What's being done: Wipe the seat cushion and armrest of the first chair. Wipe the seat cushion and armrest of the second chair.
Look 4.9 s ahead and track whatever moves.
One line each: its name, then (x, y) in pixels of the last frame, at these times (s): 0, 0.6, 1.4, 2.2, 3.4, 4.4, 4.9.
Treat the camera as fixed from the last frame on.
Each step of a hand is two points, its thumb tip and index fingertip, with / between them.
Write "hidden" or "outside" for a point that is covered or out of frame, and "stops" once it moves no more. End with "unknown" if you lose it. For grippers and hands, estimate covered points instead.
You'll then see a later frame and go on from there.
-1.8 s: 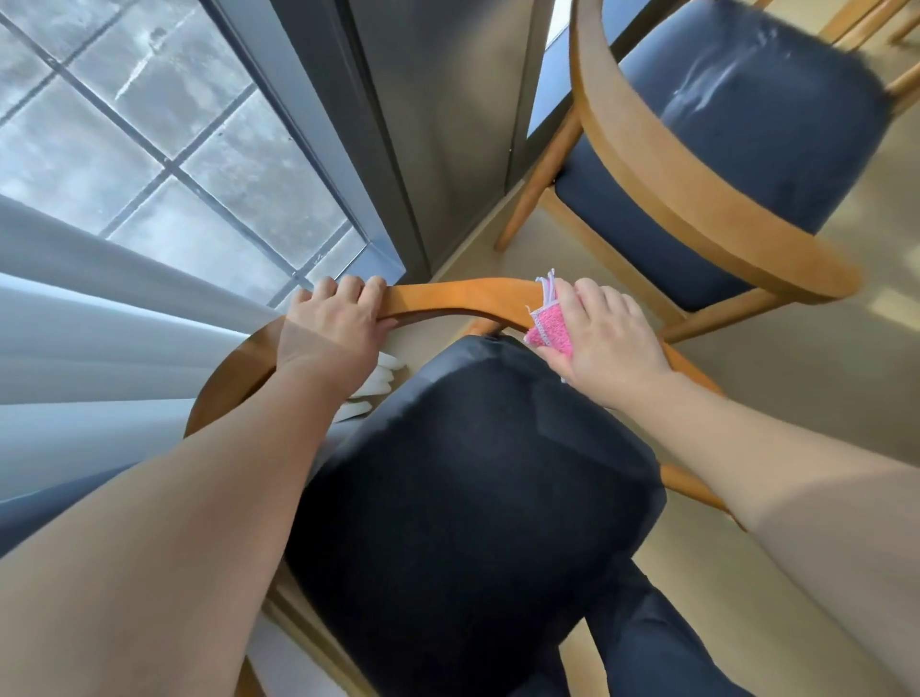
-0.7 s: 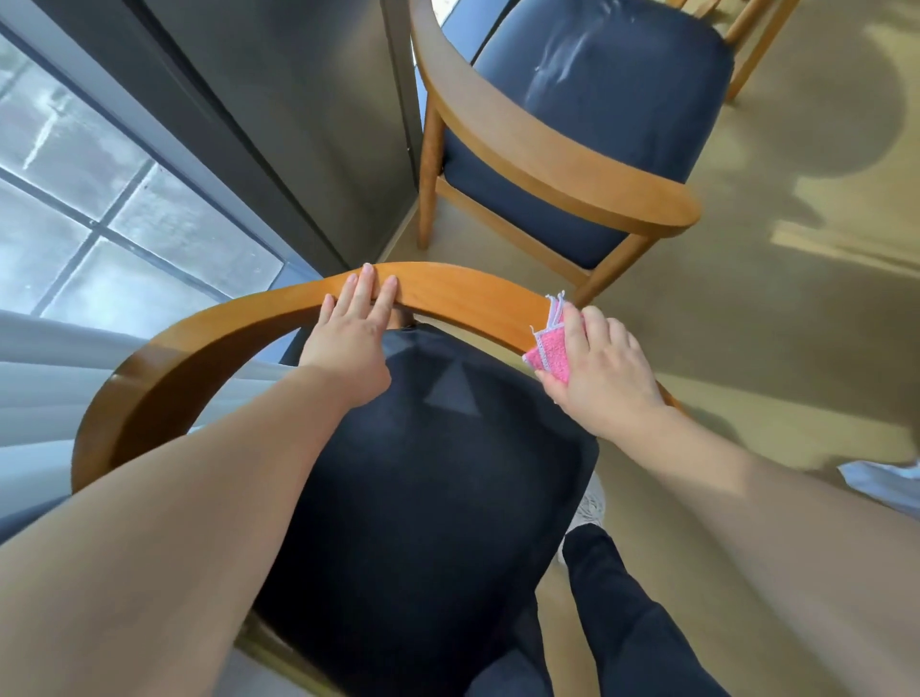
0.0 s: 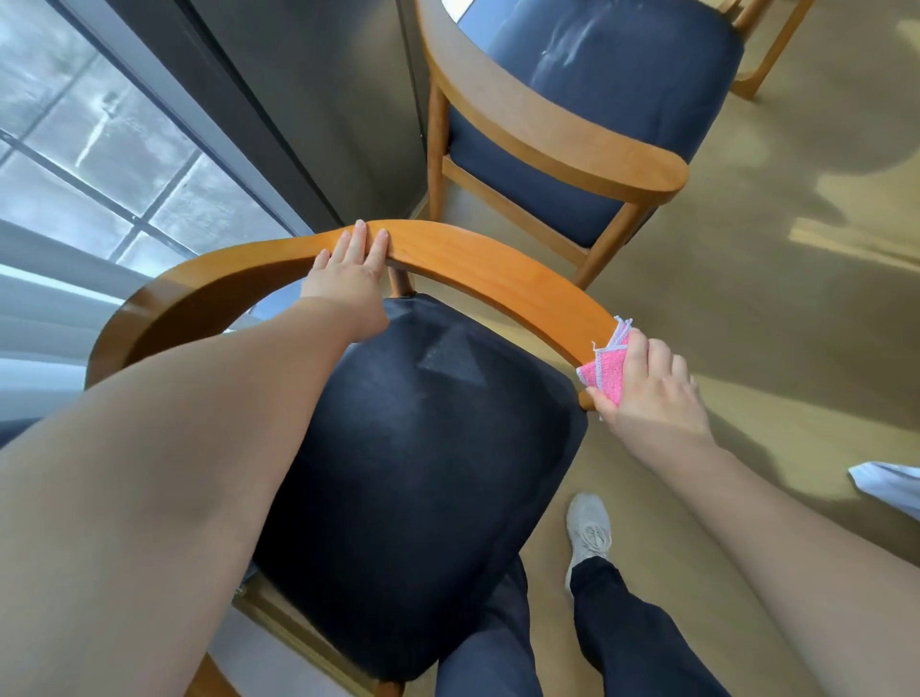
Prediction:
pink cleaning cloth: (609, 369) (611, 402) (286, 375) (189, 328) (209, 305) (166, 517) outside
left hand: (366, 307)/(381, 221) (344, 466)/(330, 414) (203, 606)/(110, 598) (189, 628)/(117, 599) (193, 625)/(117, 598) (143, 635)/(102, 596) outside
right hand: (591, 396)/(640, 338) (610, 416)/(619, 385) (302, 378)/(301, 368) (133, 352)/(209, 305) (150, 328)/(232, 290) (155, 522)/(131, 497) outside/(919, 674)

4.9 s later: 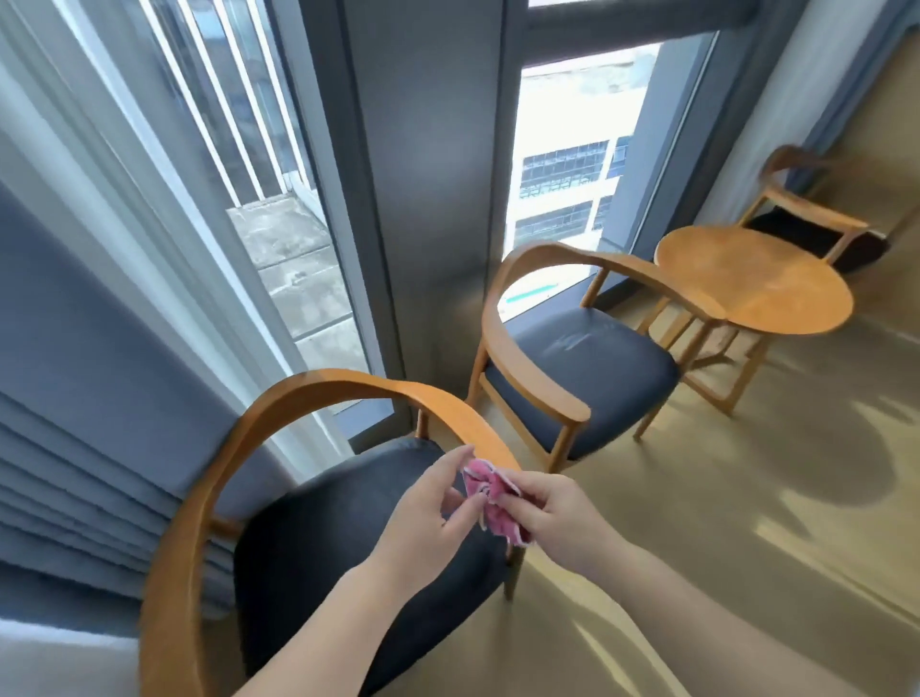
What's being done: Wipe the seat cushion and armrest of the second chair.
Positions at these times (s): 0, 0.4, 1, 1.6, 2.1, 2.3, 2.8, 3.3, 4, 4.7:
pink cleaning cloth: (493, 499) (755, 508) (719, 356) (654, 285) (635, 301) (630, 323) (597, 339) (560, 365) (556, 370) (510, 368)
left hand: (493, 496)/(484, 445) (734, 506)/(725, 488) (716, 373)/(708, 369) (641, 318)/(626, 319) (617, 301)/(618, 311) (603, 317)/(585, 320) (588, 358)/(594, 359) (556, 353)/(552, 353) (513, 339)/(498, 329) (512, 340)/(497, 332)
right hand: (492, 493)/(474, 479) (775, 487)/(744, 488) (736, 323)/(720, 334) (672, 246)/(658, 255) (655, 293)/(634, 281) (640, 306)/(621, 302) (605, 317)/(601, 327) (563, 341)/(552, 345) (547, 376)/(541, 366) (498, 378)/(488, 367)

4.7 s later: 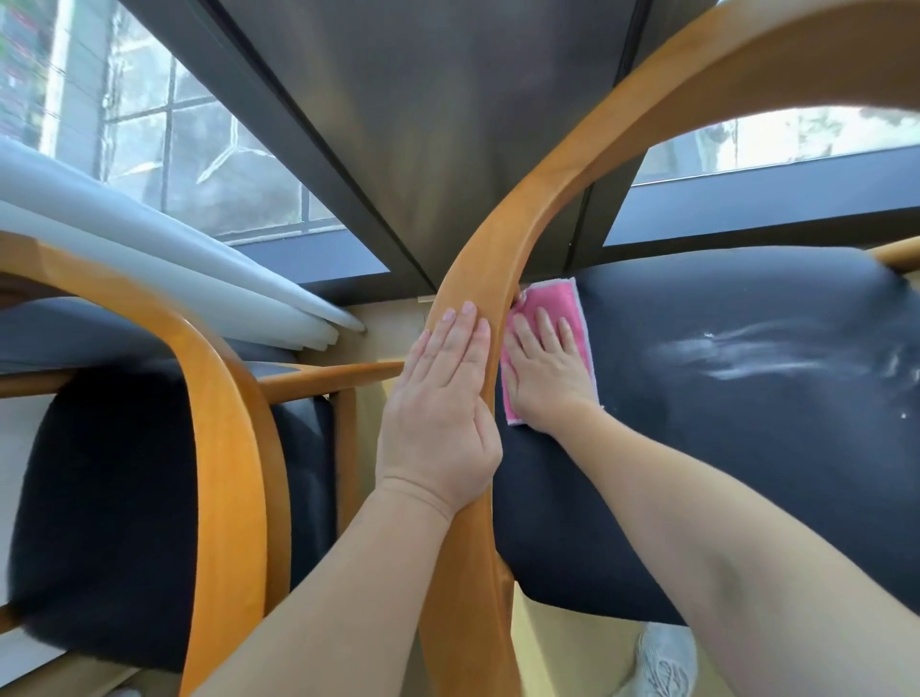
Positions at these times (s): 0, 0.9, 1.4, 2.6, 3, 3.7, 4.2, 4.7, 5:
pink cleaning cloth: (548, 349) (558, 495) (573, 506) (614, 353) (641, 542) (631, 363) (663, 320) (697, 551) (695, 550)
left hand: (484, 375)/(480, 315) (482, 372)/(480, 310) (478, 373)/(479, 308) (490, 389)/(499, 321) (525, 421)/(522, 425) (521, 415)/(510, 437) (521, 415)/(510, 437) (538, 432)/(514, 448) (535, 436)/(512, 457)
right hand: (502, 360)/(506, 318) (508, 520)/(496, 470) (532, 512)/(531, 466) (575, 334)/(592, 296) (602, 525)/(619, 483) (593, 344)/(606, 302) (626, 298)/(641, 264) (656, 528)/(676, 485) (656, 524)/(675, 481)

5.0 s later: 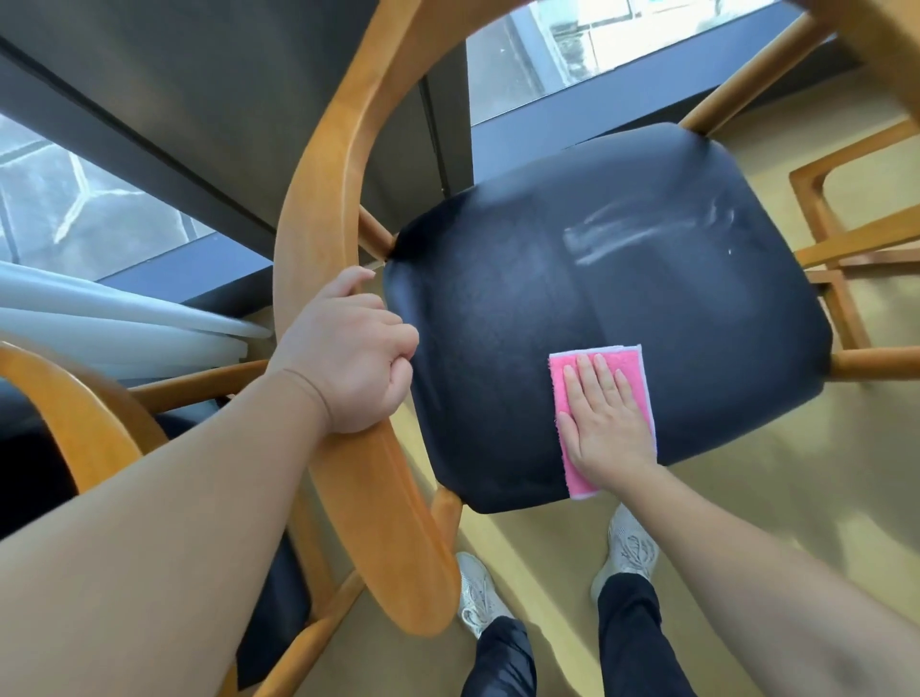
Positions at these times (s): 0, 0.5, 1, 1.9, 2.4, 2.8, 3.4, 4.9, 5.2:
pink cleaning cloth: (602, 418) (530, 232) (555, 205) (647, 415) (644, 383) (608, 218) (655, 247) (637, 183) (646, 182)
left hand: (408, 346)/(395, 373) (405, 340)/(392, 368) (406, 337)/(391, 366) (408, 336)/(391, 368) (539, 406)/(534, 356) (559, 435)/(535, 376) (571, 404)/(545, 349) (595, 398)/(584, 353) (605, 408)/(580, 356)
right hand: (566, 408)/(575, 367) (489, 224)/(493, 186) (515, 190)/(519, 162) (615, 412)/(622, 371) (604, 376)/(608, 331) (571, 211)/(567, 169) (617, 240)/(618, 201) (601, 168)/(605, 129) (613, 171)/(613, 132)

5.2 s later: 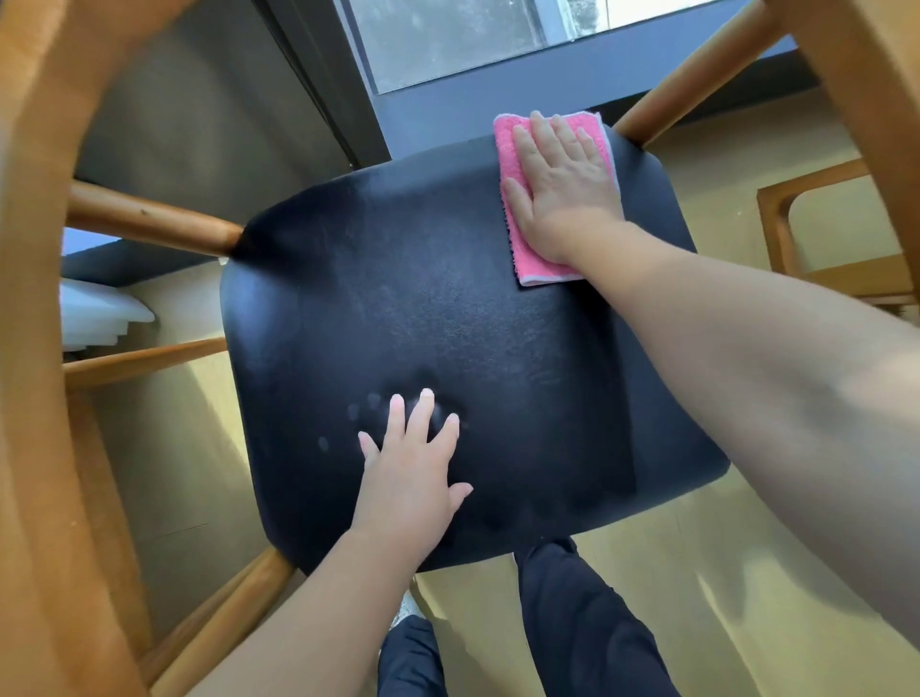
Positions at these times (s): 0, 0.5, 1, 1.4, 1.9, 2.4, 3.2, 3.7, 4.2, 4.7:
pink cleaning cloth: (558, 197) (662, 417) (638, 272) (621, 205) (678, 342) (677, 448) (463, 433) (366, 463) (498, 478) (487, 674)
left hand: (469, 475)/(452, 406) (474, 478)/(453, 406) (476, 471)/(457, 402) (459, 517)/(442, 446) (475, 473)/(456, 405) (461, 486)/(443, 420) (347, 635)/(357, 590) (318, 660)/(324, 621) (342, 668)/(350, 626) outside
right hand: (514, 178)/(524, 126) (620, 399)/(644, 346) (601, 245)/(623, 192) (581, 179)/(601, 127) (662, 319)/(699, 272) (642, 429)/(681, 384) (411, 430)/(417, 365) (314, 479)/(300, 421) (456, 496)/(444, 445) (505, 641)/(549, 673)

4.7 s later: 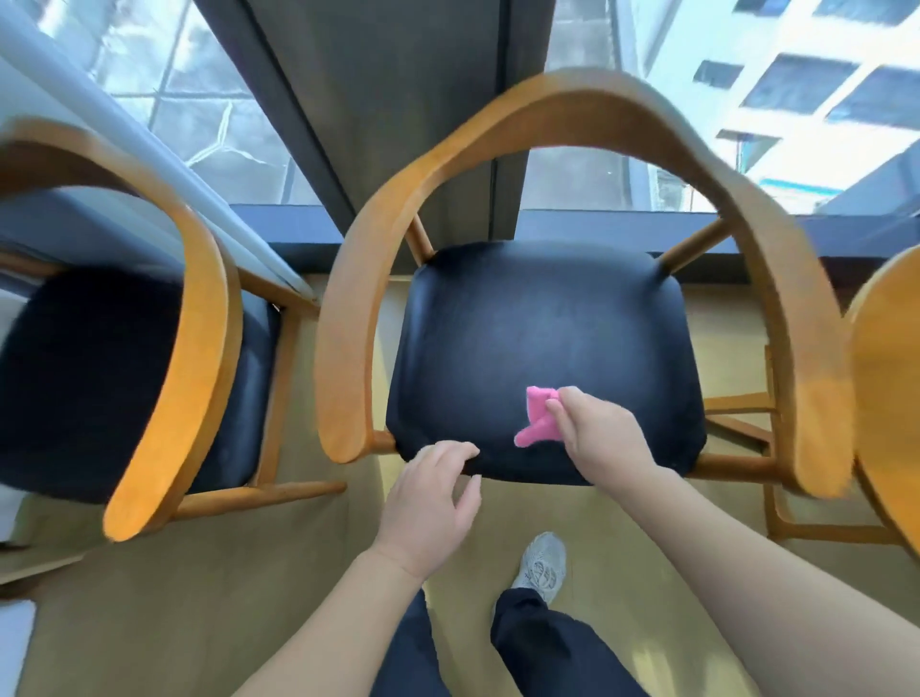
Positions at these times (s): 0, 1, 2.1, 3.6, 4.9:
pink cleaning cloth: (543, 415) (302, 432) (320, 397) (399, 187) (494, 115)
left hand: (476, 474)/(479, 446) (267, 443)/(271, 448) (264, 419)/(276, 409) (365, 316)/(361, 295) (436, 213)/(413, 168)
right hand: (555, 401)/(568, 420) (322, 414)/(301, 416) (319, 406)/(318, 393) (395, 169)/(417, 179) (500, 130)/(487, 98)

